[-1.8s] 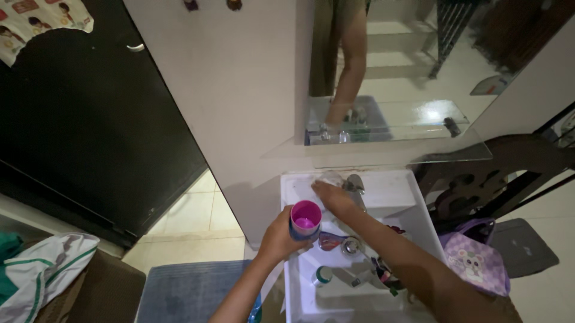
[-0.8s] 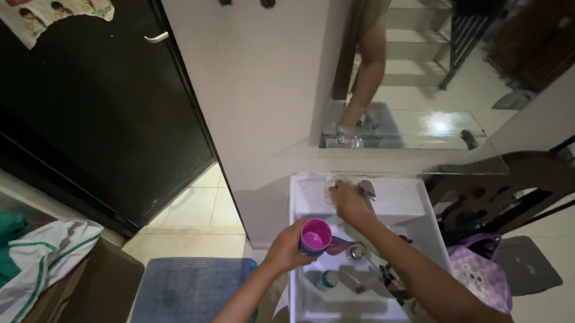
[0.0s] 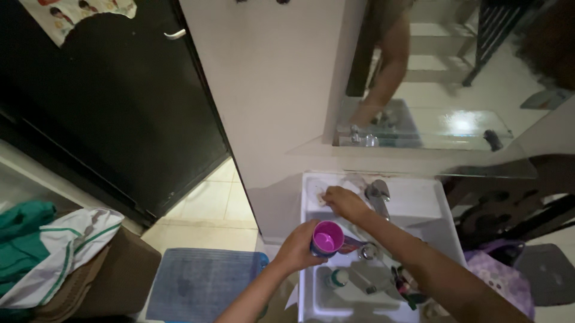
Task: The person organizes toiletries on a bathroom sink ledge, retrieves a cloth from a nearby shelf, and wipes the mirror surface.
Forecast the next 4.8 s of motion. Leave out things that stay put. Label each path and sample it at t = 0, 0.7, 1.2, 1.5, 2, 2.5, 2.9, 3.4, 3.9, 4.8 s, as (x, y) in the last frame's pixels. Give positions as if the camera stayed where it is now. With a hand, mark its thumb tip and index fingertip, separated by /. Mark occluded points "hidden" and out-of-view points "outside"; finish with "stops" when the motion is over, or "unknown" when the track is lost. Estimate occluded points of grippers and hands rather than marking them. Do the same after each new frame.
pink and blue cup: (327, 240) (328, 243) (329, 244) (330, 245) (328, 244) (330, 245) (331, 243) (328, 246) (333, 249) (336, 250)
crumpled white wipe: (322, 198) (315, 186) (315, 184) (323, 192) (313, 208) (313, 210) (350, 187) (348, 192) hidden hidden
right hand: (329, 204)/(326, 202) (325, 194)/(317, 186) (322, 190)/(317, 186) (328, 197)/(323, 192) (324, 211)/(315, 206) (324, 210)/(315, 207) (355, 192)/(354, 189) (354, 202)/(355, 202) (348, 188)/(349, 187) (354, 184)/(355, 183)

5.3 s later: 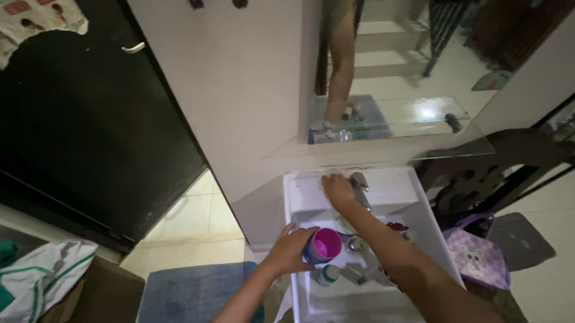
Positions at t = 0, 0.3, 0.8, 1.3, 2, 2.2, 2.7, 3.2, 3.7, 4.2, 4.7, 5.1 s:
crumpled white wipe: hidden (318, 195) (397, 178) (380, 198) (398, 201) (381, 201) (402, 176) (405, 184) (425, 198) (502, 233) outside outside
left hand: (312, 269)/(318, 229) (299, 247)/(310, 220) (323, 216)/(323, 195) (341, 212)/(336, 192) (345, 212)/(339, 190) (347, 210)/(342, 189) (354, 208)/(348, 188) (370, 208)/(362, 185) (402, 222)/(390, 193) (443, 252)/(428, 220) outside/(562, 264) outside
right hand: (328, 187)/(328, 184) (324, 200)/(320, 198) (405, 182)/(402, 179) (387, 203)/(378, 199) (409, 203)/(396, 200) (392, 204)/(379, 198) (406, 179)/(401, 177) (408, 188)/(401, 185) (436, 200)/(430, 198) (506, 237)/(498, 227) outside outside

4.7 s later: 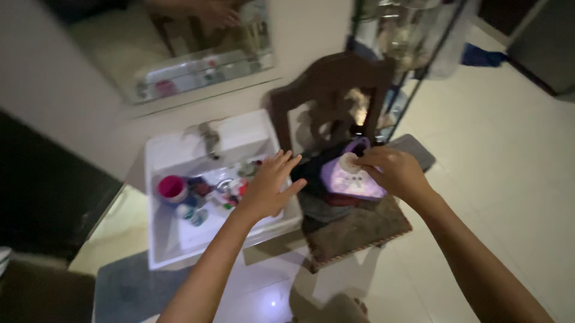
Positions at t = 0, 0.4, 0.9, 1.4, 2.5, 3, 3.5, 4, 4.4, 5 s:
crumpled white wipe: (349, 162) (450, 169) (527, 149) (540, 110) (529, 63) (512, 61) (489, 78) (459, 130) hidden hidden
left hand: (303, 184)/(297, 156) (405, 177)/(398, 147) (483, 152)/(475, 127) (506, 115)/(494, 95) (504, 74)/(485, 59) (488, 72)/(467, 60) (479, 70)/(459, 58) (473, 73)/(453, 61) (474, 75)/(452, 65) (487, 91)/(465, 79)
right hand: (362, 168)/(359, 162) (464, 177)/(454, 171) (541, 156)/(531, 153) (553, 118)/(544, 114) (532, 68)/(524, 67) (515, 66)/(508, 65) (495, 80)/(489, 81) (459, 112)/(443, 101) (478, 86)/(462, 71) (457, 125)/(443, 114)

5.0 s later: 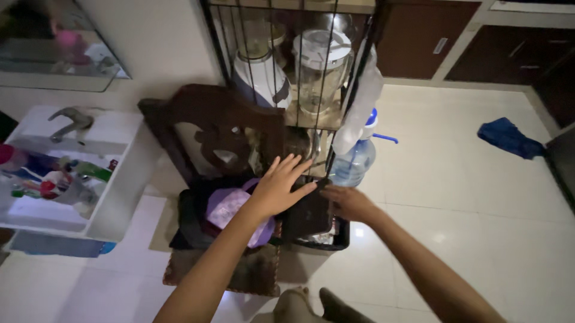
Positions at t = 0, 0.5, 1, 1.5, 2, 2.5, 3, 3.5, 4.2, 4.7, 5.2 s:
left hand: (314, 187)/(309, 161) (305, 203)/(300, 175) (264, 205)/(258, 172) (167, 197)/(163, 165) (51, 187)/(52, 157) outside outside outside outside outside outside
right hand: (329, 212)/(322, 192) (324, 212)/(317, 186) (293, 199)/(288, 170) (214, 188)/(206, 154) (115, 174)/(106, 140) (11, 148)/outside outside outside outside outside outside

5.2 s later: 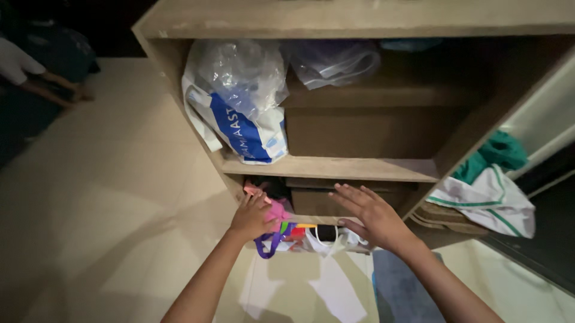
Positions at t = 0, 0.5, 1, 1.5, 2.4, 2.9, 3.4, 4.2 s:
light pink cloth: (254, 192) (254, 192) (265, 190) (260, 204) outside hidden hidden hidden
left hand: (277, 222)/(270, 203) (262, 220)/(255, 196) (269, 207)/(267, 201) (267, 232)/(262, 218) outside outside unknown
right hand: (340, 223)/(332, 193) (335, 219)/(330, 192) (334, 224)/(330, 195) (335, 236)/(331, 208) outside outside unknown

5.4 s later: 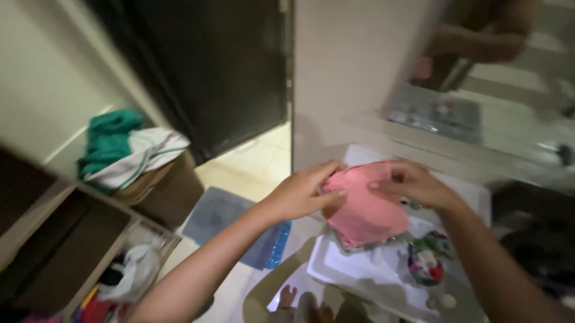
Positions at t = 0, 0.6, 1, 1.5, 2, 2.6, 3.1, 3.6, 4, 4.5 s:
light pink cloth: (365, 204) (267, 206) (149, 244) (59, 300) outside outside outside outside outside hidden
dark green sock: (198, 313) (198, 313) (198, 313) (198, 313) (198, 313) (198, 313) (198, 313) (198, 313) (156, 319) outside
left hand: (344, 196)/(343, 169) (230, 217)/(225, 176) (146, 264)/(129, 225) (68, 302)/(33, 278) outside outside outside outside outside outside
right hand: (373, 188)/(373, 187) (287, 182)/(274, 176) (193, 221)/(174, 220) (118, 264)/(88, 275) (60, 302)/(23, 322) outside outside (128, 321)/(112, 322) (126, 320)/(112, 318) outside

